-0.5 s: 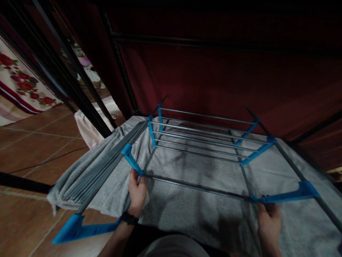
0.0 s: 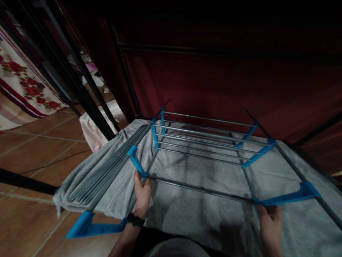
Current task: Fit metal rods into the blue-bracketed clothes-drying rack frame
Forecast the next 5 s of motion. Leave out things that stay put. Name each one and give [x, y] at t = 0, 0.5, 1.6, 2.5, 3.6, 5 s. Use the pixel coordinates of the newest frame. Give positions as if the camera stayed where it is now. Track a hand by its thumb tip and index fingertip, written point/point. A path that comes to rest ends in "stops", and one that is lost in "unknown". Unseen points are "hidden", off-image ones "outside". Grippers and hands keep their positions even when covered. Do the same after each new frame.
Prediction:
left hand: [148, 178]/[140, 166] [152, 203]/[153, 190] [173, 195]/[180, 192] [175, 207]/[183, 203] [112, 177]/[114, 173] unknown

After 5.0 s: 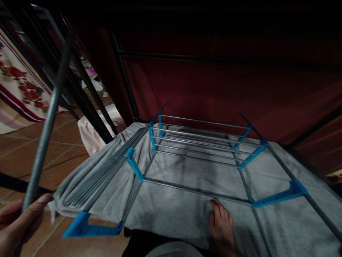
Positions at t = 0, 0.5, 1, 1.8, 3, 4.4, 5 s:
gray metal rod: hidden hidden hidden [181, 204] [190, 201] [190, 193] [186, 189]
right hand: [213, 214]/[210, 204] [214, 214]/[209, 203] [214, 212]/[211, 203] [236, 208]/[233, 206] [254, 208]/[253, 208] [257, 196]/[256, 197] [255, 197]/[253, 198]

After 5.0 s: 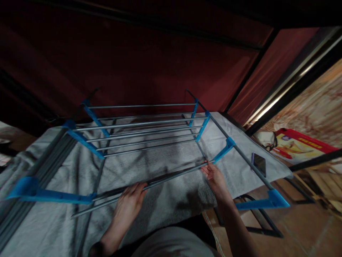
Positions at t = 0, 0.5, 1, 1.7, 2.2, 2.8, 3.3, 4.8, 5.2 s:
gray metal rod: [151, 186] [160, 182] [162, 180] [161, 180] [161, 184] [157, 185] stops
left hand: [145, 190]/[147, 186] [143, 192]/[149, 187] [144, 190]/[149, 186] [143, 192]/[149, 187] [144, 195]/[150, 190] [144, 193]/[148, 187] [144, 191]/[149, 186] [139, 192]/[139, 193] [139, 192]/[139, 192]
right hand: [208, 162]/[207, 163] [204, 167]/[204, 165] [204, 167]/[204, 166] [200, 169]/[200, 167] [201, 169]/[201, 168] [198, 167]/[201, 170] [199, 166]/[201, 170] [202, 166]/[201, 166] [202, 166]/[201, 166]

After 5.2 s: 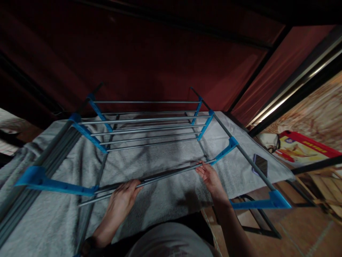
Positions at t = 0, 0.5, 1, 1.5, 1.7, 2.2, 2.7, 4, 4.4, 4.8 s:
gray metal rod: [155, 181] [158, 179] [160, 177] [160, 177] [160, 177] [160, 176] [161, 176] [165, 179] stops
left hand: [140, 187]/[140, 187] [129, 189]/[134, 186] [120, 188]/[125, 187] [121, 188]/[125, 186] [121, 188]/[126, 186] [122, 186]/[127, 184] [127, 187]/[131, 184] [129, 210]/[139, 197] [134, 211]/[142, 203] [137, 208]/[139, 197]
right hand: [203, 164]/[202, 164] [202, 165]/[202, 165] [203, 165]/[203, 164] [203, 166]/[204, 165] [203, 165]/[204, 165] [202, 165]/[203, 165] [202, 165]/[203, 165] [186, 201]/[181, 193] stops

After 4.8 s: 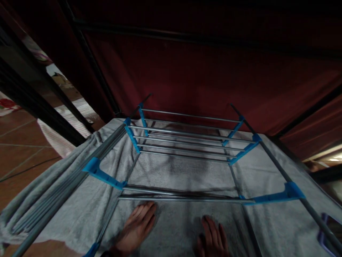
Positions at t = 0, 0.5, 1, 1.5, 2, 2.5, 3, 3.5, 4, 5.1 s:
gray metal rod: [184, 200] [184, 200] [184, 200] [184, 200] [184, 200] [184, 200] [184, 200] [184, 195] [184, 193] [176, 192]
left hand: [152, 219]/[157, 208] [152, 218]/[157, 204] [150, 215]/[159, 203] [149, 216]/[160, 203] [149, 216]/[158, 205] [151, 217]/[159, 204] [151, 217]/[159, 204] [149, 201]/[158, 192] [150, 200]/[157, 194] [164, 198]/[166, 191]

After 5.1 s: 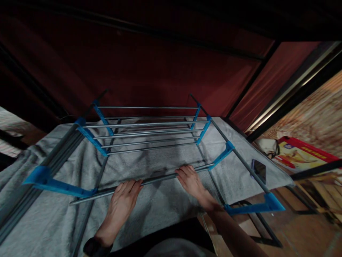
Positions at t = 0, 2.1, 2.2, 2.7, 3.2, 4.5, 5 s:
gray metal rod: [154, 181] [161, 182] [160, 182] [162, 181] [164, 180] stops
left hand: [141, 188]/[142, 182] [69, 183]/[78, 192] [70, 185]/[81, 192] [71, 184]/[84, 186] [63, 189]/[88, 188] unknown
right hand: [177, 177]/[174, 173] [154, 186]/[148, 181] [128, 194]/[119, 189] [87, 203]/[88, 199] [88, 204]/[90, 202] [91, 204]/[84, 192] [91, 200]/[85, 192]

